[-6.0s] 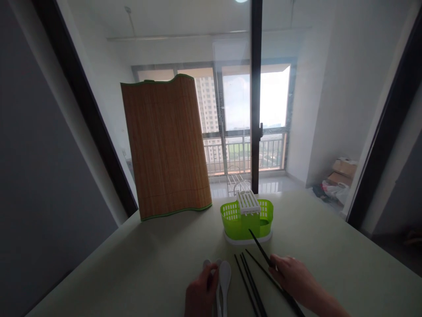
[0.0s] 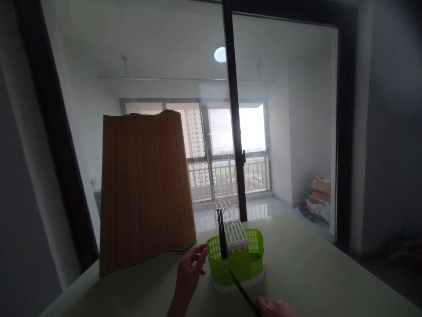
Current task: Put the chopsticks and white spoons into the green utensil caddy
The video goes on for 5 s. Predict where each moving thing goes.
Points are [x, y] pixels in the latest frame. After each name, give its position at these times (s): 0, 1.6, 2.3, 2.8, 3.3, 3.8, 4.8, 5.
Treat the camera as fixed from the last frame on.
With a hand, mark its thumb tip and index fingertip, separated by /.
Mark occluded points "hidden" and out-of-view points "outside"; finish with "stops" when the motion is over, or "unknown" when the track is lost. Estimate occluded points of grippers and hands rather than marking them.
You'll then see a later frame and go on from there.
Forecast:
black chopstick: [244, 293] [223, 232] hidden hidden hidden hidden hidden hidden
white spoon: hidden outside outside [207, 313] [213, 239] [216, 242] [210, 242] [210, 242]
white spoon: hidden outside outside outside outside outside outside [202, 275]
left hand: [208, 251]/[207, 248] [222, 226]/[220, 228] outside [212, 278]/[210, 283] [214, 220]/[212, 223] [217, 232]/[215, 229] outside outside
right hand: [254, 306]/[253, 305] outside outside outside unknown

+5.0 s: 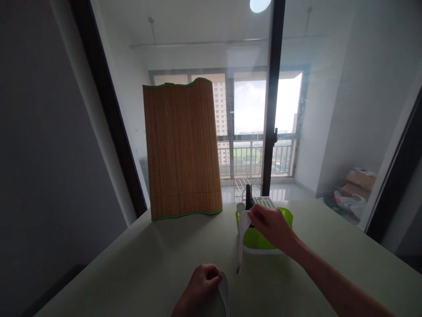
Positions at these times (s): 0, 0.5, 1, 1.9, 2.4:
white spoon: [242, 233] [244, 211] [243, 204] [242, 209] hidden
white spoon: [224, 291] [224, 291] [224, 291] [240, 240] [246, 213]
left hand: [221, 278]/[222, 282] [220, 279]/[222, 282] [224, 275]/[223, 279] [223, 258]/[225, 269] [225, 263]/[224, 278]
right hand: [250, 215]/[252, 221] [247, 199]/[250, 204] [240, 213]/[239, 214] [244, 223]/[245, 225] [246, 204]/[252, 207]

